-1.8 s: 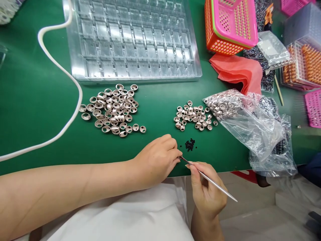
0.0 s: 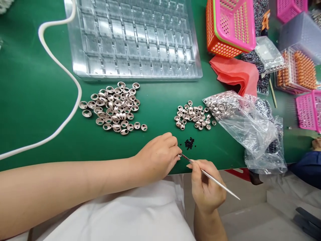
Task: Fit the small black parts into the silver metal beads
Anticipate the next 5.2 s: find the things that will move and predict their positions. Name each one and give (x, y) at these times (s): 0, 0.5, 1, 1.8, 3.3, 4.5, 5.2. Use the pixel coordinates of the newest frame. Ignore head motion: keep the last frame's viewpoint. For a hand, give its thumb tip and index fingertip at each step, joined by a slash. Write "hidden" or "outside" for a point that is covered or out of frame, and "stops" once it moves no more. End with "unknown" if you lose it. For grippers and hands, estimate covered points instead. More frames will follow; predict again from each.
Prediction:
metal tweezers: (211, 177) (206, 177) (204, 176) (223, 176) (192, 198) (188, 199) (207, 170)
silver metal bead: (180, 155) (179, 155) (179, 155) (188, 165) (187, 170) (185, 170) (188, 159)
left hand: (178, 155)/(179, 155) (178, 155)/(179, 155) (178, 155)/(179, 156) (187, 168)/(190, 165) (188, 173)/(196, 173) (186, 170)/(191, 173) (196, 162)/(188, 165)
right hand: (193, 166)/(194, 164) (190, 166)/(192, 163) (189, 163)/(190, 162) (210, 170)/(203, 168) (191, 176)/(188, 172) (194, 184)/(181, 172) (191, 163)/(189, 162)

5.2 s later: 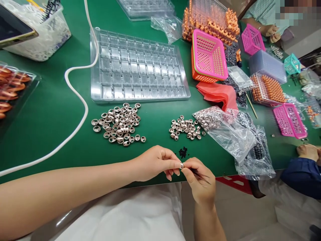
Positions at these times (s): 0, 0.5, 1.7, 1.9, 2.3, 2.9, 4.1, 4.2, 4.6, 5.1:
metal tweezers: (198, 175) (196, 171) (202, 155) (205, 162) (210, 175) (213, 171) (206, 172) stops
silver metal bead: (182, 165) (181, 164) (145, 135) stops
left hand: (187, 166)/(182, 171) (188, 162)/(177, 170) (146, 133)/(140, 138) (163, 138)/(163, 136) (170, 137)/(170, 139) (171, 150)/(172, 152) (172, 152)/(174, 151) stops
right hand: (184, 169)/(182, 168) (184, 168)/(182, 166) (197, 163)/(209, 148) (201, 165)/(207, 150) (200, 183)/(208, 154) (206, 166)/(202, 159) (194, 168)/(195, 165) stops

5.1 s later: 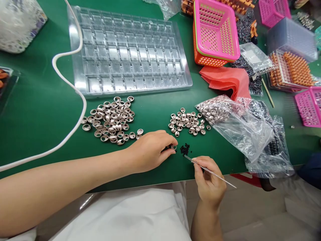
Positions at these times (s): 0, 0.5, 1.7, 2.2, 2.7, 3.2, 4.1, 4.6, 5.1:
metal tweezers: (210, 171) (216, 176) (212, 178) (214, 178) (204, 183) (203, 183) (202, 184) (221, 197) (226, 194)
silver metal bead: (174, 147) (175, 150) (175, 153) stops
left hand: (172, 150)/(174, 148) (175, 152)/(179, 150) (177, 156)/(181, 152) (177, 157)/(180, 153) (176, 158)/(176, 155) stops
right hand: (196, 166)/(198, 164) (200, 168)/(204, 167) (195, 170)/(199, 169) (196, 169)/(201, 169) (188, 171)/(193, 169) (187, 171)/(190, 170) (186, 170)/(189, 169) (207, 179)/(203, 177) (213, 179)/(210, 168)

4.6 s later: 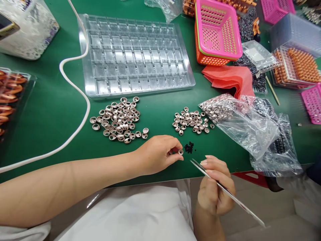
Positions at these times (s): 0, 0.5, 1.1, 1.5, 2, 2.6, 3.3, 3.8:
metal tweezers: (227, 192) (231, 190) (194, 182) (191, 184) (194, 187) (193, 194) (192, 191) (188, 176)
silver metal bead: (181, 152) (181, 153) (182, 159) (182, 163) (184, 166) (185, 170) (184, 169) (183, 163)
left hand: (181, 157)/(180, 152) (181, 158)/(180, 153) (183, 166)/(181, 160) (183, 168)/(182, 165) (183, 170)/(186, 169) (184, 172)/(186, 174) (183, 172)/(187, 172) (179, 163)/(183, 165)
right hand: (212, 176)/(208, 174) (217, 175)/(215, 164) (189, 166)/(185, 163) (186, 169)/(181, 166) (191, 177)/(182, 171) (197, 184)/(182, 175) (193, 181)/(182, 174) (189, 167)/(184, 165)

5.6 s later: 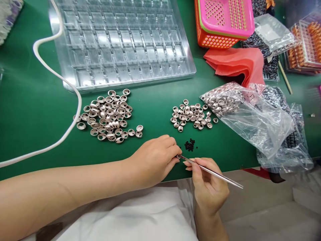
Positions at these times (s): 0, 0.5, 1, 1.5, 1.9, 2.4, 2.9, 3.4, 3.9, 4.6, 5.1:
metal tweezers: (211, 171) (212, 174) (211, 171) (210, 165) (213, 172) (210, 176) (208, 182) (205, 188) (206, 185) (221, 172) (220, 171)
silver metal bead: (179, 156) (178, 157) (179, 157) (179, 157) (179, 157) (179, 157) (179, 157) (179, 157) (179, 157) (154, 144) hidden
left hand: (177, 157)/(179, 157) (177, 157)/(178, 158) (177, 157)/(178, 158) (177, 158)/(177, 159) (177, 158)/(178, 158) (177, 158)/(177, 158) (177, 158)/(177, 157) (177, 157)/(177, 158) (177, 158)/(177, 158) (146, 146)/(144, 152) (179, 132)/(177, 132)
right hand: (193, 166)/(195, 162) (193, 167)/(197, 163) (193, 165)/(196, 162) (193, 160)/(196, 159) (196, 165)/(198, 163) (192, 166)/(195, 164) (190, 168)/(195, 167) (187, 170)/(191, 168) (188, 168)/(190, 167) (203, 163)/(206, 163) (205, 168)/(204, 161)

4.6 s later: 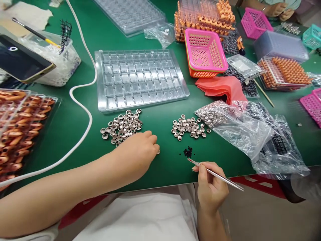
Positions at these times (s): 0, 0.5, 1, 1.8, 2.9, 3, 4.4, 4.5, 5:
metal tweezers: (215, 174) (214, 172) (204, 166) (219, 175) (208, 166) (208, 166) (211, 167) stops
silver metal bead: (179, 138) hidden hidden hidden (175, 154) stops
left hand: (152, 153)/(150, 158) (179, 141)/(177, 141) (167, 144)/(172, 148) (173, 144)/(175, 146) (173, 158)/(178, 153) (173, 158)/(178, 154) (175, 156)/(176, 157) stops
right hand: (200, 167)/(202, 166) (201, 170)/(200, 163) (200, 175)/(208, 154) (204, 170)/(203, 164) (193, 163)/(194, 159) (193, 163)/(194, 159) (197, 162)/(198, 158) stops

